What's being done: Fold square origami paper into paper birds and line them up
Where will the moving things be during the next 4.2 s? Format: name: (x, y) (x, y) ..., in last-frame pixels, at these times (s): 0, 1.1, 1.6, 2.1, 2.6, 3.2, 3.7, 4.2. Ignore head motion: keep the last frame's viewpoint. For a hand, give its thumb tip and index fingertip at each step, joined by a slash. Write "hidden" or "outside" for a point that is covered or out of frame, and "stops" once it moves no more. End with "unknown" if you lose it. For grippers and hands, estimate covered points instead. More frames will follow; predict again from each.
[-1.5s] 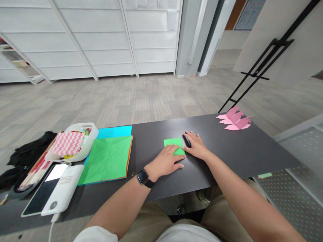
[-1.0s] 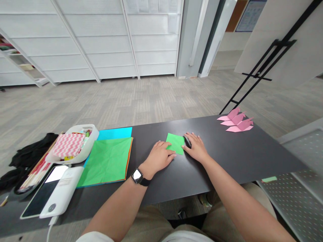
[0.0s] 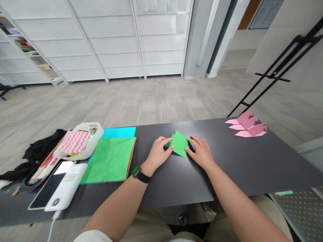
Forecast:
folded green origami paper: (179, 143) (173, 143) (171, 142) (171, 140) (168, 140) (164, 139) (164, 140) (167, 141)
left hand: (172, 147)/(174, 139) (168, 142)/(168, 138) (162, 136)/(164, 135) (162, 143)/(163, 132) (175, 152)/(176, 144) (172, 149)/(170, 146) (172, 151)/(172, 150) (174, 154)/(173, 153)
right hand: (186, 148)/(187, 141) (177, 135)/(176, 124) (181, 138)/(177, 136) (183, 137)/(183, 137) (182, 138)/(182, 137) (181, 144)/(176, 144) (182, 143)/(177, 144) (184, 143)/(181, 144)

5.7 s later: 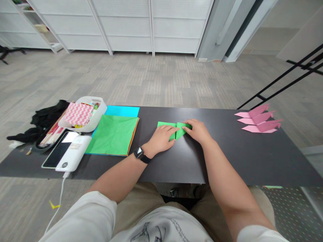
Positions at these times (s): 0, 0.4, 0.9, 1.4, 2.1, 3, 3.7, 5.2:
left hand: (174, 139)/(180, 131) (173, 139)/(179, 134) (175, 138)/(176, 136) (175, 138)/(176, 132) (175, 137)/(176, 130) (175, 138)/(175, 130) (175, 137)/(178, 128) (175, 137)/(176, 138)
right hand: (184, 127)/(182, 126) (183, 127)/(182, 126) (182, 128)/(180, 125) (181, 128)/(182, 121) (192, 122)/(196, 115) (184, 127)/(191, 115) (185, 124)/(189, 115) (176, 132)/(185, 116)

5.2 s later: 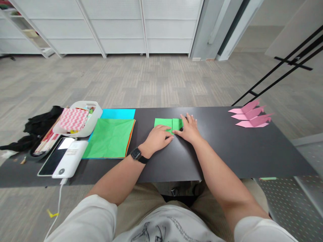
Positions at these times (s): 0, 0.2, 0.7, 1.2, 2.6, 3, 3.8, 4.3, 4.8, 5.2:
folded green origami paper: (170, 125) (170, 125) (171, 125) (171, 125) (175, 130) (175, 130) (173, 126) (168, 123) stops
left hand: (172, 137)/(173, 138) (172, 137)/(172, 138) (172, 137)/(172, 138) (172, 138)/(172, 137) (168, 124)/(166, 122) (168, 126)/(166, 120) (174, 137)/(171, 128) (168, 131)/(167, 130) (172, 135)/(171, 133) (170, 133)/(172, 134)
right hand: (173, 131)/(180, 115) (178, 126)/(187, 114) (191, 118)/(193, 110) (181, 123)/(180, 120) (179, 122)/(180, 123) (179, 122)/(179, 121) (182, 126)/(179, 118) (184, 127)/(177, 121) (182, 126)/(180, 128) (181, 125)/(181, 128)

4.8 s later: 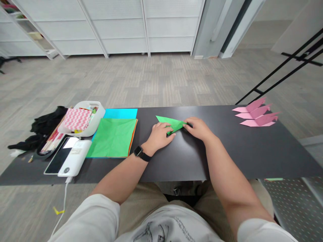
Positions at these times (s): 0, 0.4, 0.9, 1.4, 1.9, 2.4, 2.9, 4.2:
left hand: (174, 135)/(173, 133) (173, 133)/(174, 134) (172, 135)/(175, 129) (174, 137)/(175, 127) (174, 137)/(176, 131) (174, 137)/(175, 134) (173, 136)/(174, 133) (173, 136)/(173, 131)
right hand: (184, 126)/(183, 127) (184, 125)/(183, 127) (183, 125)/(183, 126) (183, 124)/(183, 125) (182, 124)/(180, 122) (181, 124)/(179, 122) (180, 125)/(178, 120) (183, 122)/(191, 112)

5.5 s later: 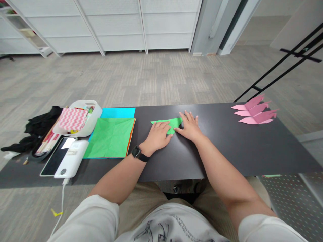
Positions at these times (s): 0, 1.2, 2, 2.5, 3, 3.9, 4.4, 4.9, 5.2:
folded green origami paper: (169, 125) (169, 125) (174, 118) (174, 111) (177, 119) (178, 113) (173, 115) (175, 117) (175, 124)
left hand: (171, 135)/(171, 129) (172, 135)/(172, 130) (171, 129)/(165, 114) (168, 122)/(165, 124) (167, 122)/(167, 123) (163, 116)/(162, 115) (162, 116)/(162, 118) (163, 116)/(162, 118) (164, 117)/(165, 116)
right hand: (175, 129)/(180, 113) (181, 118)/(179, 116) (184, 117)/(184, 118) (184, 116)/(186, 113) (183, 117)/(184, 118) (183, 117)/(183, 118) (182, 118)/(179, 119) (179, 121)/(179, 120) (178, 126)/(173, 123)

